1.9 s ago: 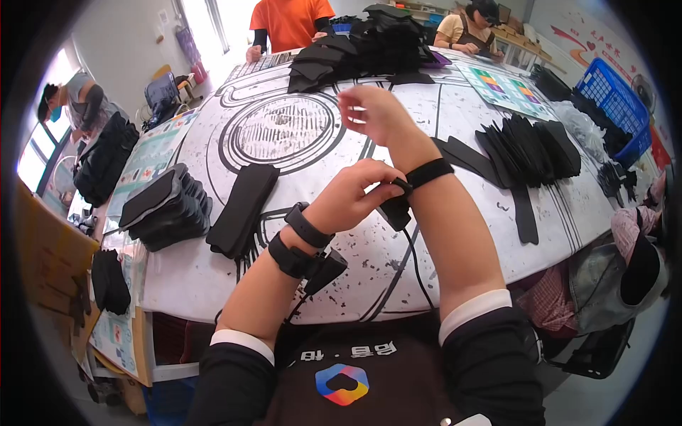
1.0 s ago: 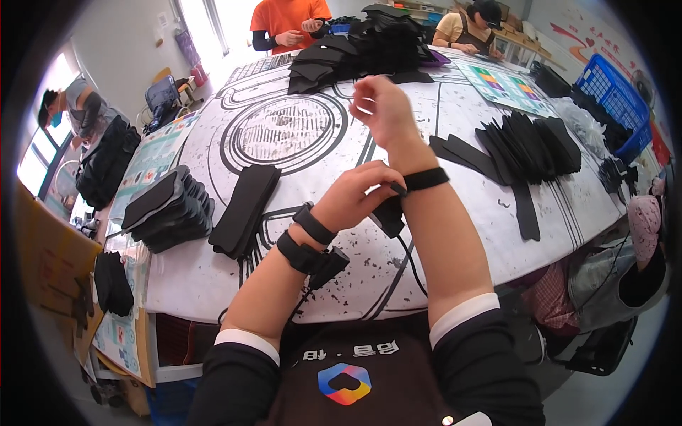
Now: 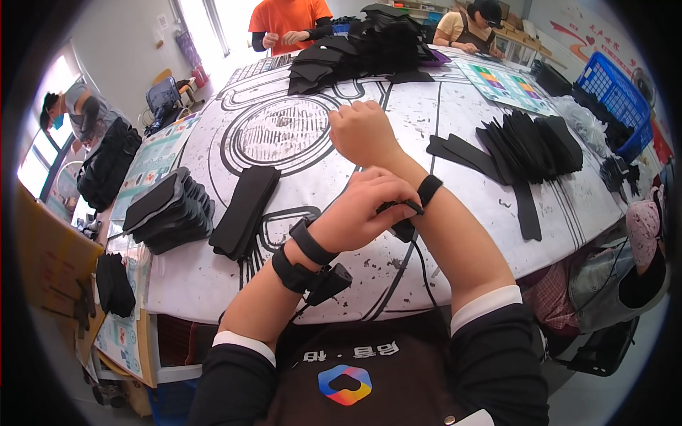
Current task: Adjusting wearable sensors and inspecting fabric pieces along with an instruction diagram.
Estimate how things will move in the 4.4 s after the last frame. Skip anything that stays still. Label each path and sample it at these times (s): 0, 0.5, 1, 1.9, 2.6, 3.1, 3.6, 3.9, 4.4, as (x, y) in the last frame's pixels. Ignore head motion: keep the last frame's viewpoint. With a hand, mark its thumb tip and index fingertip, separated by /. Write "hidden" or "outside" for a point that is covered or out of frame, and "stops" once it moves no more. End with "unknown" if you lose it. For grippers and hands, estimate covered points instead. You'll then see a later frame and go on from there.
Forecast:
left hand: (398, 216)/(411, 210) (406, 211)/(407, 210) (368, 212)/(375, 210) (395, 227)/(414, 227) (395, 205)/(402, 195) (388, 208)/(400, 204) (392, 163)/(403, 153) (412, 153)/(407, 149) (405, 195)/(401, 190)
right hand: (337, 125)/(343, 126) (351, 165)/(353, 157) (322, 179)/(327, 178) (340, 106)/(344, 113) (324, 154)/(328, 155) (340, 141)/(343, 141) (323, 178)/(320, 183) (299, 172)/(298, 176) (335, 185)/(333, 186)

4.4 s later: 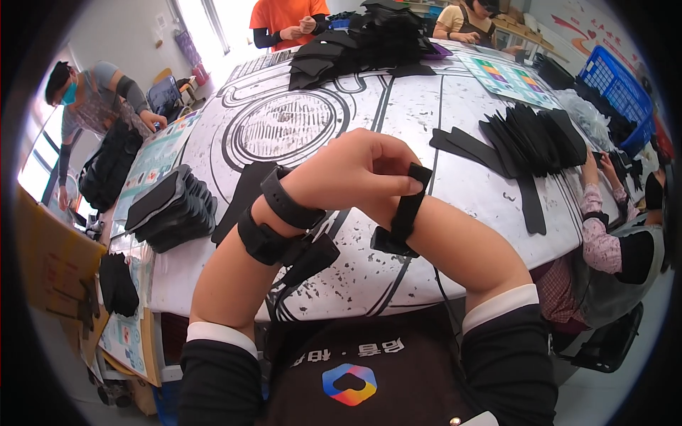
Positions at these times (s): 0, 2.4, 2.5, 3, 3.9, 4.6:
left hand: (411, 188)/(407, 183) (402, 169)/(377, 120) (425, 208)/(409, 160) (435, 217)/(433, 210) (431, 234)/(423, 219) (439, 267)/(440, 227)
right hand: (339, 178)/(337, 180) (384, 89)/(378, 92) (427, 66)/(419, 70) (442, 82)/(441, 85) (411, 108)/(402, 108) (415, 112)/(387, 112)

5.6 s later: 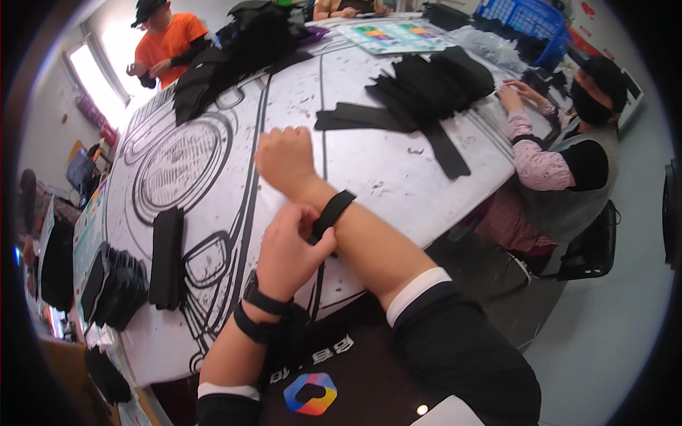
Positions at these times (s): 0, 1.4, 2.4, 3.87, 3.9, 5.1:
left hand: (325, 233)/(313, 220) (200, 191)/(200, 189) (264, 173)/(264, 168) (276, 191)/(276, 187) (277, 190)/(277, 186) (295, 202)/(295, 202)
right hand: (263, 153)/(268, 150) (268, 124)/(261, 131) (227, 281)/(203, 276) (203, 275)/(201, 266) (205, 272)/(202, 264) (180, 242)/(175, 236)

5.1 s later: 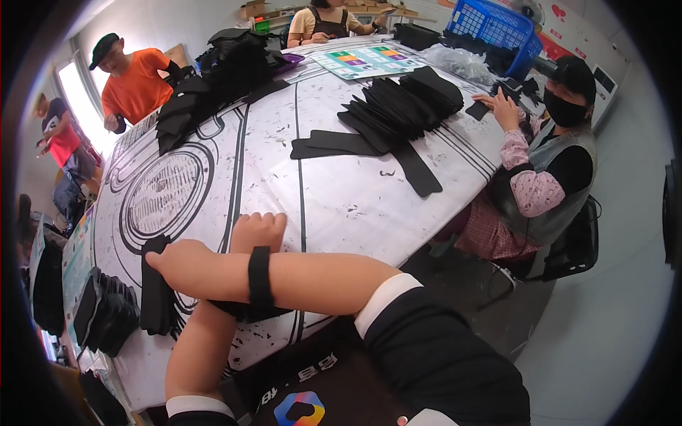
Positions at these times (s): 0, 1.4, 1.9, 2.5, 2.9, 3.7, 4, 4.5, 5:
left hand: (273, 229)/(273, 229) (222, 205)/(218, 200) (228, 201)/(229, 202) (243, 205)/(244, 202) (254, 225)/(255, 220) (255, 217)/(256, 213) (240, 204)/(240, 201) (250, 195)/(250, 191) (248, 188)/(247, 185)
right hand: (167, 271)/(162, 265) (163, 300)/(149, 286) (147, 276)/(143, 268) (159, 273)/(154, 265) (151, 276)/(167, 288) (188, 299)/(191, 295) (186, 293)/(178, 283) (192, 279)/(181, 271) (185, 272)/(185, 268)

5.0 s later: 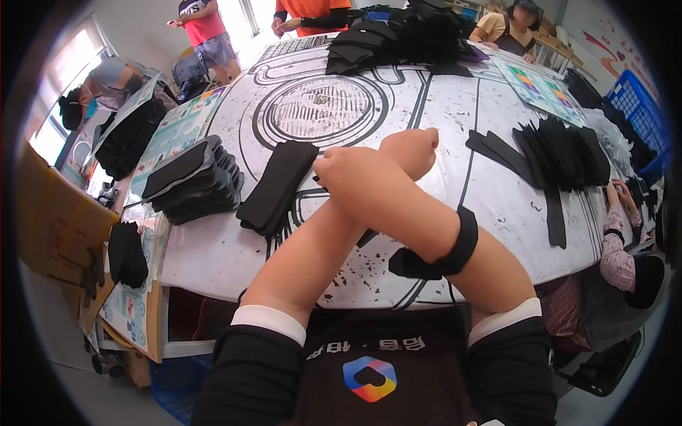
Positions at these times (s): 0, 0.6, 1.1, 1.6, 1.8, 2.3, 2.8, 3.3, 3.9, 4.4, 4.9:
left hand: (428, 149)/(427, 145) (472, 206)/(482, 197) (453, 211)/(464, 199) (463, 249)/(473, 235) (453, 238)/(463, 229) (448, 152)/(443, 156) (413, 110)/(414, 115) (357, 51)/(361, 52) (347, 49)/(351, 50) (343, 61)/(358, 66) (328, 69)/(344, 70)
right hand: (337, 188)/(338, 185) (334, 167)/(328, 159) (329, 177)/(322, 170) (338, 161)/(339, 161) (336, 165)/(335, 159) (339, 201)/(326, 194) (359, 219)/(336, 204) (346, 228)/(352, 201) (341, 232)/(344, 214) (343, 231)/(351, 203) (344, 224)/(348, 203)

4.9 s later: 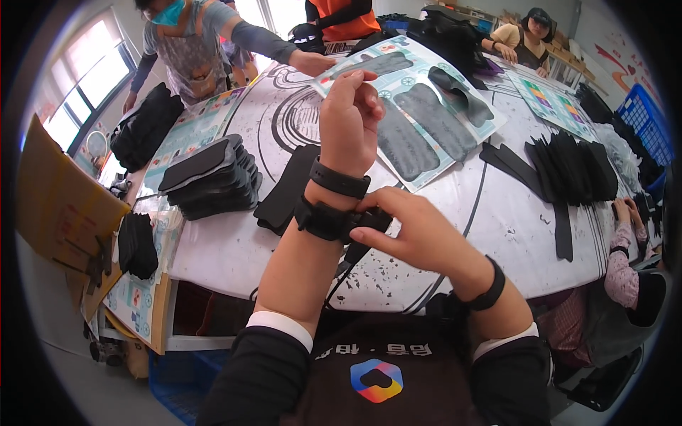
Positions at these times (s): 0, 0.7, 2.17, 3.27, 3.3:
left hand: (354, 75)/(369, 78) (369, 79)/(380, 82) (335, 63)/(348, 70) (291, 76)/(299, 79) (284, 76)/(293, 78)
right hand: (363, 228)/(368, 207) (486, 77)/(476, 79) (355, 202)/(365, 177) (306, 221)/(304, 215) (306, 222)/(305, 215)

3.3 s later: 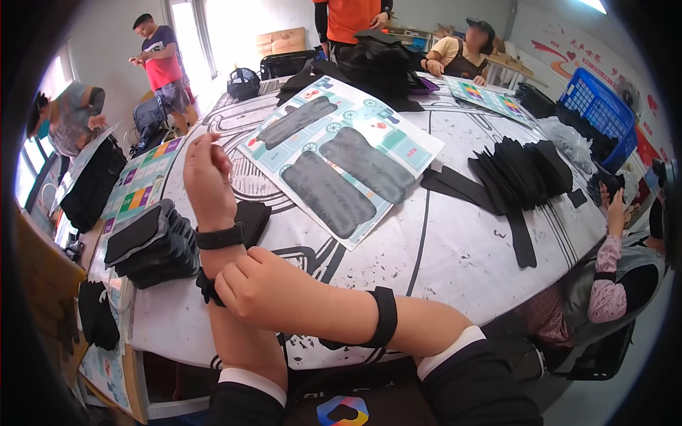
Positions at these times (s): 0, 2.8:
left hand: (206, 136)/(214, 136) (291, 229)/(317, 245)
right hand: (245, 292)/(242, 286) (262, 300)/(259, 307)

